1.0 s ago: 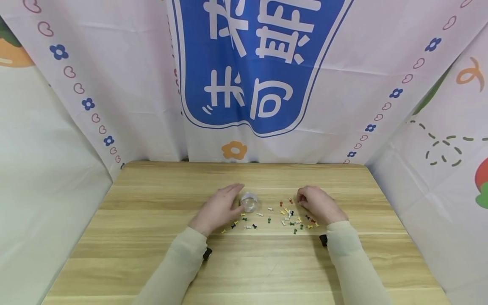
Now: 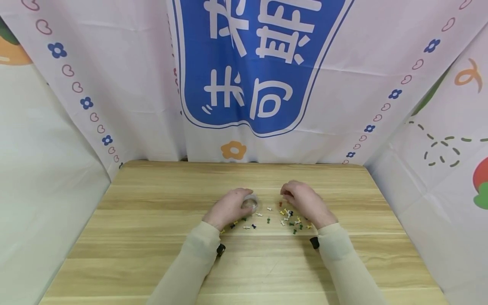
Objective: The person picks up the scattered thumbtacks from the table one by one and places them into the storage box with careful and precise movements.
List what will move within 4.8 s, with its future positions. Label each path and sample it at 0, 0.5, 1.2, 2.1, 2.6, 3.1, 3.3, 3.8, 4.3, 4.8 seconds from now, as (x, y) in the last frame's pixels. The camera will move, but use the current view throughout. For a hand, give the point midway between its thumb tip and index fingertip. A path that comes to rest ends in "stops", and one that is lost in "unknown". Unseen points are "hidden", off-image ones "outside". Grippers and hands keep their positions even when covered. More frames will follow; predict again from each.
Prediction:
white thumbtack: (281, 196) (266, 194) (256, 201) hidden hidden hidden hidden hidden hidden hidden
right hand: (276, 197) (259, 196) (249, 202) (268, 192) (280, 192) (284, 200) (283, 203) (284, 206) (287, 204) (278, 199)

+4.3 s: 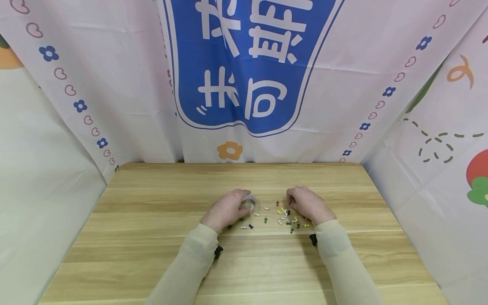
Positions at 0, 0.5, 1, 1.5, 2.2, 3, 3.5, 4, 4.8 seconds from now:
red thumbtack: (289, 201) (281, 197) (267, 196) (256, 201) (257, 200) hidden hidden hidden hidden
right hand: (284, 203) (275, 199) (261, 198) (249, 205) (250, 202) (264, 193) (270, 198) (270, 205) (274, 206)

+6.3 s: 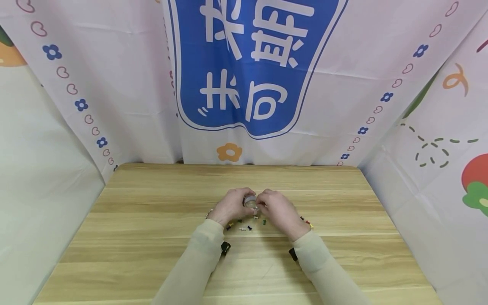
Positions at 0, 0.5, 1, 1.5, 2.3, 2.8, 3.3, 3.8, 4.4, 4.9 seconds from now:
white thumbtack: (265, 210) (265, 210) (265, 210) (265, 210) (265, 209) (264, 205) (261, 202) (257, 201) hidden hidden
right hand: (250, 206) (254, 204) (258, 209) (259, 212) (260, 210) (259, 206) (255, 204) (251, 204) (258, 201) (268, 203)

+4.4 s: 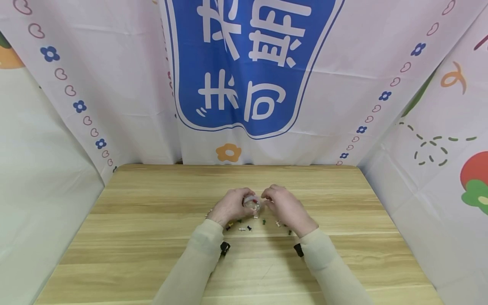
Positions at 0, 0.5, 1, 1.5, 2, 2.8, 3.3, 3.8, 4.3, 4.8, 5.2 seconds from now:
yellow thumbtack: hidden (280, 211) (280, 211) (279, 210) (278, 210) (272, 202) (263, 201) (257, 202) (256, 203) hidden hidden
right hand: (257, 201) (267, 203) (271, 210) (272, 213) (272, 212) (265, 204) (256, 203) (251, 206) (250, 206) (259, 203) (265, 207)

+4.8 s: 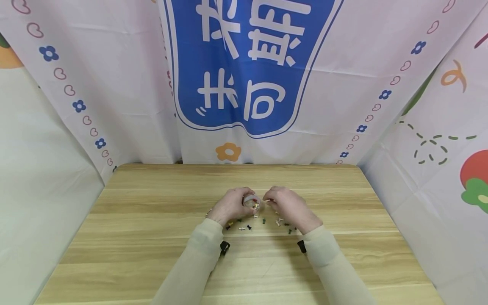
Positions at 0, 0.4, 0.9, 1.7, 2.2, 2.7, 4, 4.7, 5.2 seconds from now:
yellow thumbtack: (277, 213) (277, 213) (277, 213) (276, 211) (274, 209) (271, 204) (256, 201) (254, 204) hidden
right hand: (259, 202) (265, 206) (270, 211) (271, 212) (271, 212) (267, 205) (250, 204) (252, 207) (254, 215)

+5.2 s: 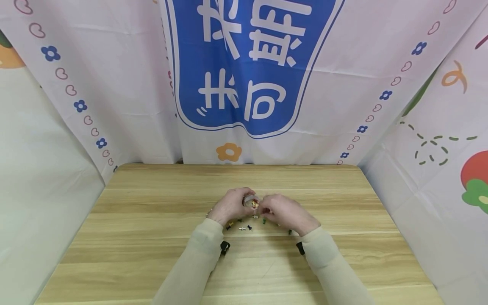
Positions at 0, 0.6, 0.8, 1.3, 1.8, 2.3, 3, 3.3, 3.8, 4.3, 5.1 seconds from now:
green thumbtack: (265, 221) (265, 221) (264, 220) (264, 220) (263, 215) (262, 208) (259, 201) (256, 202) hidden hidden hidden
right hand: (254, 216) (256, 222) (257, 223) (258, 223) (258, 217) (255, 209) (251, 202) (250, 204) (258, 202) (268, 205) (277, 211)

